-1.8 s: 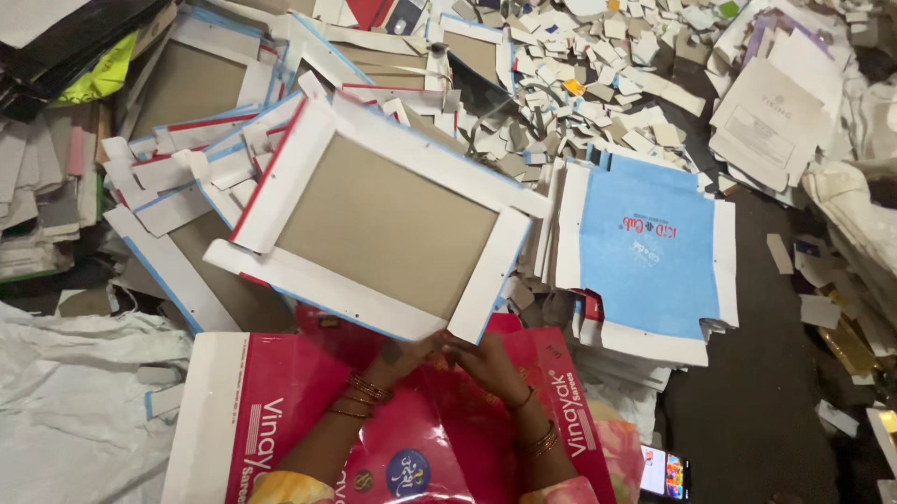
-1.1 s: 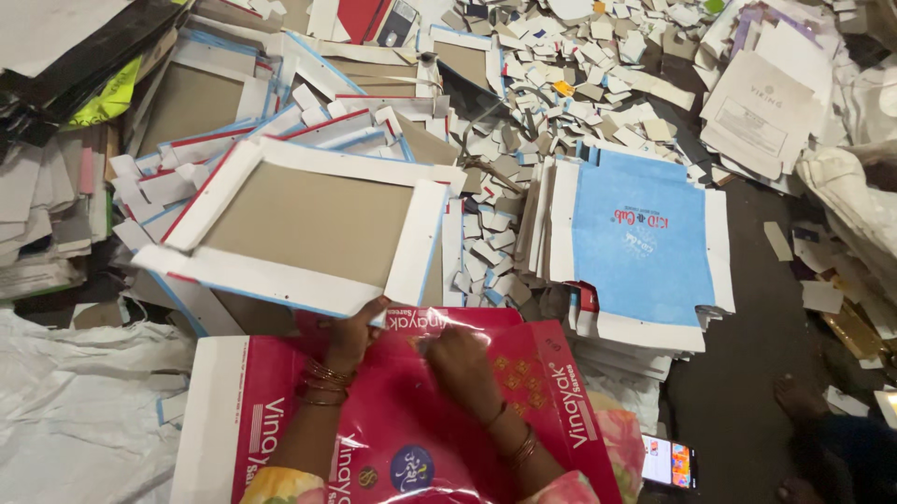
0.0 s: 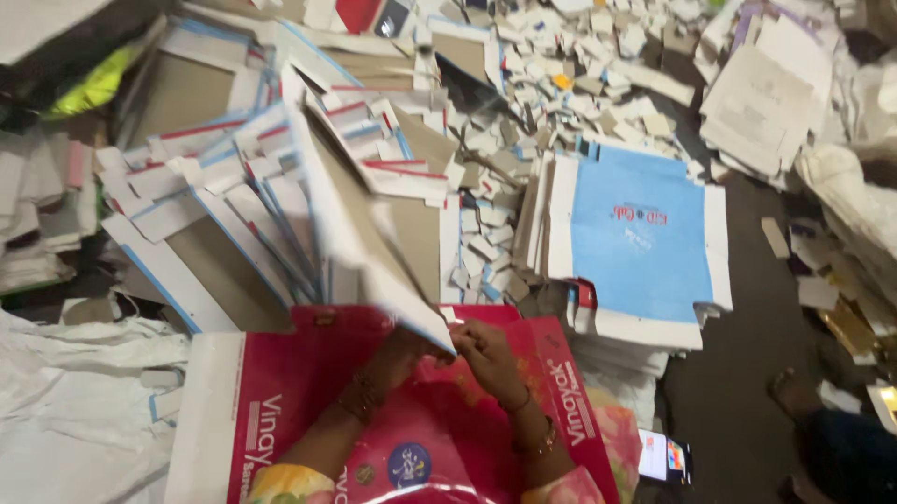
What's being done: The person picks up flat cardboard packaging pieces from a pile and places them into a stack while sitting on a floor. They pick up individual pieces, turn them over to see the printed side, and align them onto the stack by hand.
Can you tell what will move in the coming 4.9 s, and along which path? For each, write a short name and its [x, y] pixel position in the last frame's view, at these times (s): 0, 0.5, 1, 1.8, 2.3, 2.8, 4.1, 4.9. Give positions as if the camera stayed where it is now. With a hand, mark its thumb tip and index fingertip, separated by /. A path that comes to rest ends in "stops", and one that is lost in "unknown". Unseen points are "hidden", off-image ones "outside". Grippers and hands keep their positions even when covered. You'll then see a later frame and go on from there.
blue and red Kid Cub cardboard box blank: [362, 217] [386, 238] [377, 235] [376, 238] [278, 220] [354, 248] [407, 243] [415, 237]
left hand: [453, 334]/[454, 339] [444, 345]/[445, 340] [432, 332]/[430, 333] [433, 334]/[428, 344] [379, 282]/[375, 302] [424, 338]/[425, 326] [301, 275]/[288, 261] [408, 310]/[413, 303]
right hand: [453, 335]/[446, 340] [440, 359]/[438, 337] [437, 353]/[436, 342] [437, 349]/[447, 347] [407, 401]/[411, 398] [463, 324]/[454, 298] [521, 300]/[590, 281] [460, 317]/[485, 297]

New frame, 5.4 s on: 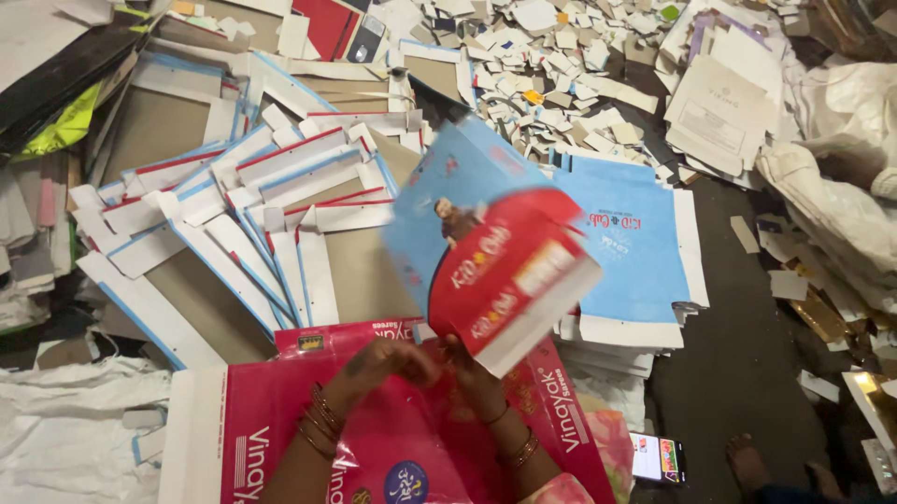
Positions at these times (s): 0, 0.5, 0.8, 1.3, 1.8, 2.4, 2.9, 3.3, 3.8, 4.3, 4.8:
blue and red Kid Cub cardboard box blank: [488, 245] [438, 304] [427, 267] [315, 269] [413, 243] [420, 255] [393, 239] [421, 303] [451, 252] [393, 253] [429, 293]
left hand: [404, 351]/[431, 370] [429, 359]/[431, 353] [426, 363]/[426, 355] [414, 322]/[403, 310] [341, 300]/[329, 287] [307, 301]/[295, 284] [366, 318]/[377, 309] [344, 325]/[350, 323] [411, 356]/[416, 343] [416, 337]/[415, 327] [438, 360]/[434, 348]
right hand: [448, 354]/[446, 341] [446, 360]/[440, 349] [435, 367]/[432, 355] [420, 373]/[419, 363] [479, 314]/[486, 285] [506, 325]/[501, 307] [464, 338]/[460, 319] [592, 303]/[552, 278] [529, 304]/[524, 293] [478, 315]/[481, 322] [498, 306]/[492, 311]

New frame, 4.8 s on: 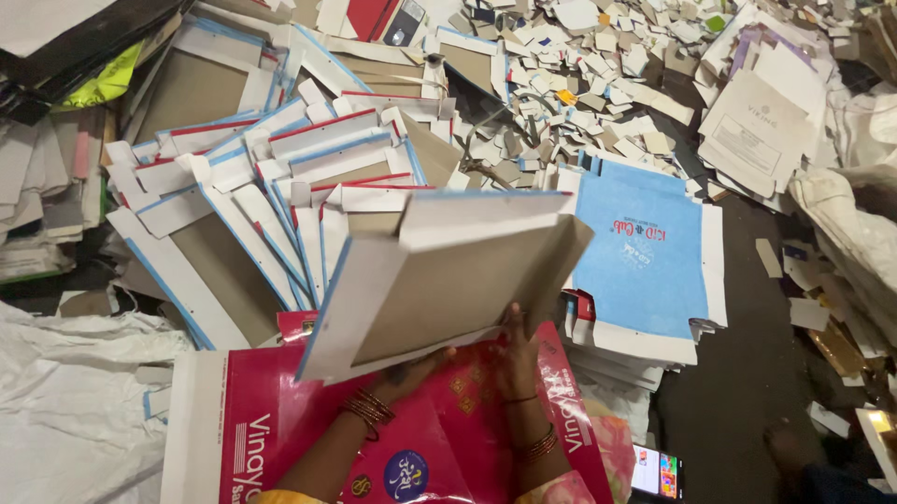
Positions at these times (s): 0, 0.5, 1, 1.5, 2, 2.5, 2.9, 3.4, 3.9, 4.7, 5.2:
blue and red Kid Cub cardboard box blank: [446, 287] [407, 233] [401, 236] [378, 222] [417, 234] [434, 261] [437, 285] [426, 238] [411, 263] [456, 329] [516, 314]
left hand: [449, 355]/[446, 342] [404, 307]/[405, 314] [387, 303]/[385, 291] [347, 288]/[323, 293] [379, 307]/[384, 324] [387, 297]/[351, 271] [402, 305]/[384, 289] [382, 318]/[376, 318] [367, 303]/[385, 294] [363, 291]/[386, 294] [410, 308]/[400, 275]
right hand: [515, 307]/[508, 311] [489, 325]/[484, 322] [467, 349]/[453, 340] [446, 397]/[431, 379] [476, 325]/[472, 308] [462, 360]/[456, 348] [470, 370]/[470, 331] [528, 306]/[527, 292] [527, 303]/[514, 295] [545, 321]/[523, 315] [617, 322]/[582, 302]

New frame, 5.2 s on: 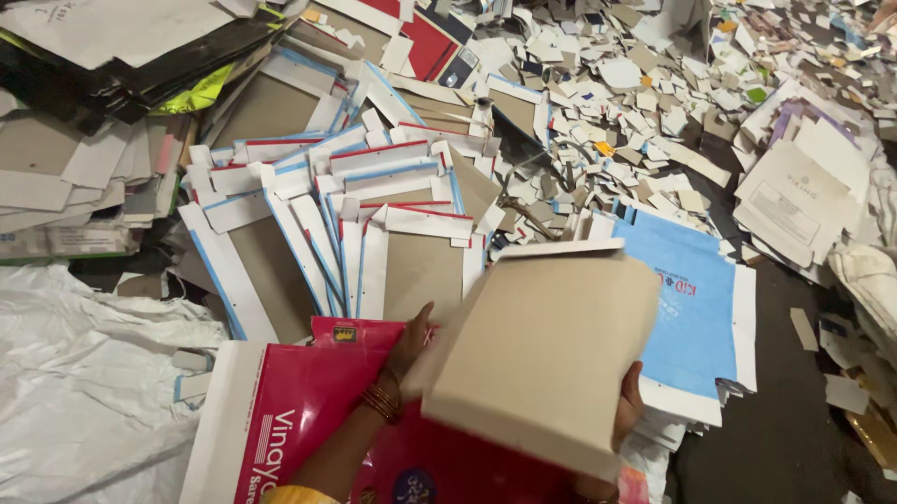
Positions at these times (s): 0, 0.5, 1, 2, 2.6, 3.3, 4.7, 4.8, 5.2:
blue and red Kid Cub cardboard box blank: [540, 350] [524, 349] [465, 249] [483, 277] [653, 298] [653, 282] [660, 295] stops
left hand: [436, 333]/[430, 300] [436, 336]/[429, 301] [404, 317]/[402, 302] [378, 306]/[378, 293] [439, 372]/[451, 352] [455, 406]/[455, 395] [379, 304]/[345, 279] [384, 298]/[352, 279] [375, 280]/[361, 282]
right hand: [640, 369]/[606, 345] [627, 356]/[610, 334] [560, 341]/[561, 324] [568, 348]/[579, 329] [643, 359]/[666, 360] [664, 369]/[688, 385] [451, 370]/[450, 364] [449, 375]/[448, 370] [445, 385]/[447, 372]

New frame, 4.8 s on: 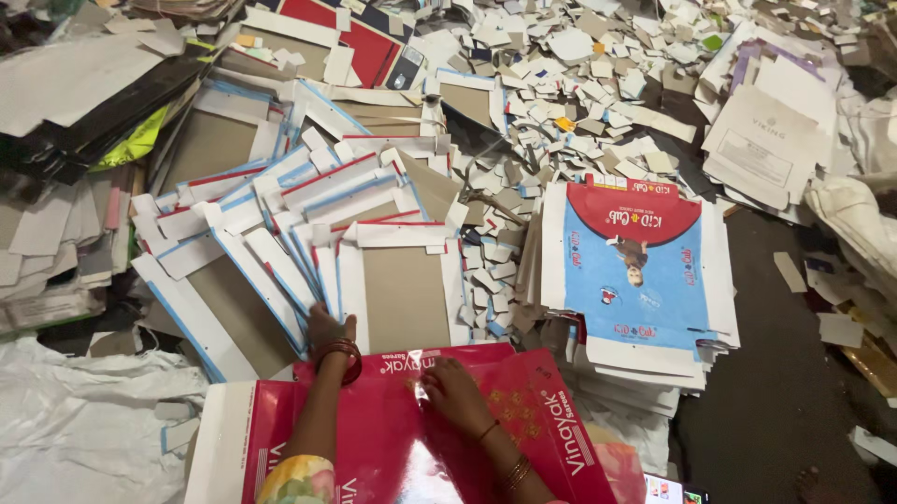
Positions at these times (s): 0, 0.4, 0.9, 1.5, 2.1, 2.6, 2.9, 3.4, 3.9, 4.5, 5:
white-flapped cardboard box blank with red and blue edges: [390, 284] [391, 274] [228, 200] [351, 216] [414, 238] [395, 253] [393, 249] [400, 244] [377, 265] [337, 249] [349, 259]
left hand: [355, 313]/[318, 300] [340, 298]/[326, 303] [257, 314]/[238, 300] [318, 303]/[307, 296] [342, 314]/[340, 303] [406, 336]/[397, 328] [426, 352]/[415, 346] [379, 339]/[365, 364] [424, 349]/[418, 345] [384, 334]/[378, 360] [359, 341]/[351, 326]
right hand: [427, 383]/[426, 378] [427, 393]/[428, 379] [432, 374]/[431, 364] [432, 360]/[443, 334] [454, 355]/[441, 368] [451, 354]/[450, 344] [461, 346]/[477, 320] [467, 356]/[467, 336] [457, 356]/[478, 323] [427, 415]/[398, 401] [453, 364]/[453, 356]

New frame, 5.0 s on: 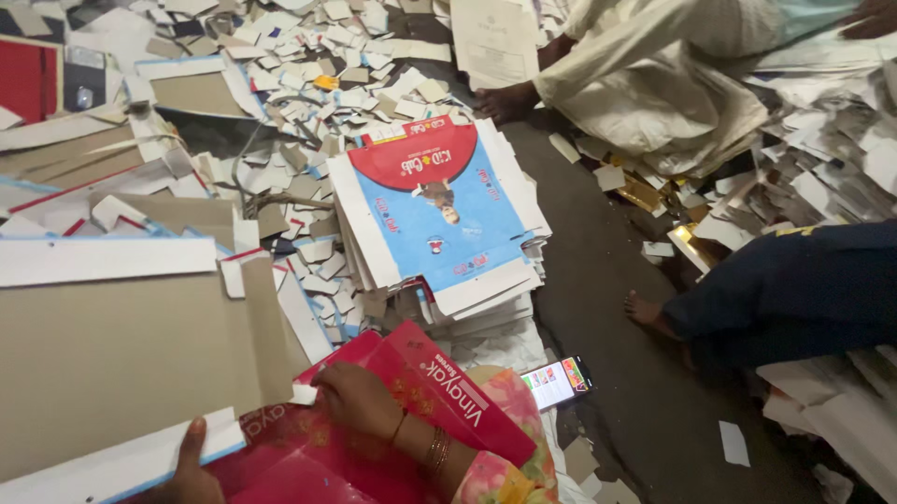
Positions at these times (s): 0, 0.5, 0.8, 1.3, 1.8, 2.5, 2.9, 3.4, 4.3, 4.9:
white-flapped cardboard box blank with red and blue edges: [112, 357] [202, 334] [203, 334] [183, 337] [185, 317] [183, 321] [174, 333] [201, 354] [285, 284] [277, 324]
left hand: [202, 427]/[183, 415] [240, 456]/[247, 436] [240, 457]/[253, 441] [242, 438]/[238, 435] [227, 443]/[251, 424] [220, 441]/[241, 412] [220, 429]/[218, 400] [260, 439]/[256, 411] [267, 405]/[268, 407] [266, 415]/[258, 401]
right hand: [321, 392]/[317, 385] [327, 351]/[333, 327] [350, 334]/[347, 325] [338, 343]/[356, 308] [362, 350]/[359, 322] [322, 372]/[342, 327] [342, 356]/[341, 339] [352, 341]/[345, 339] [386, 299]/[408, 270] [361, 327]/[369, 302]

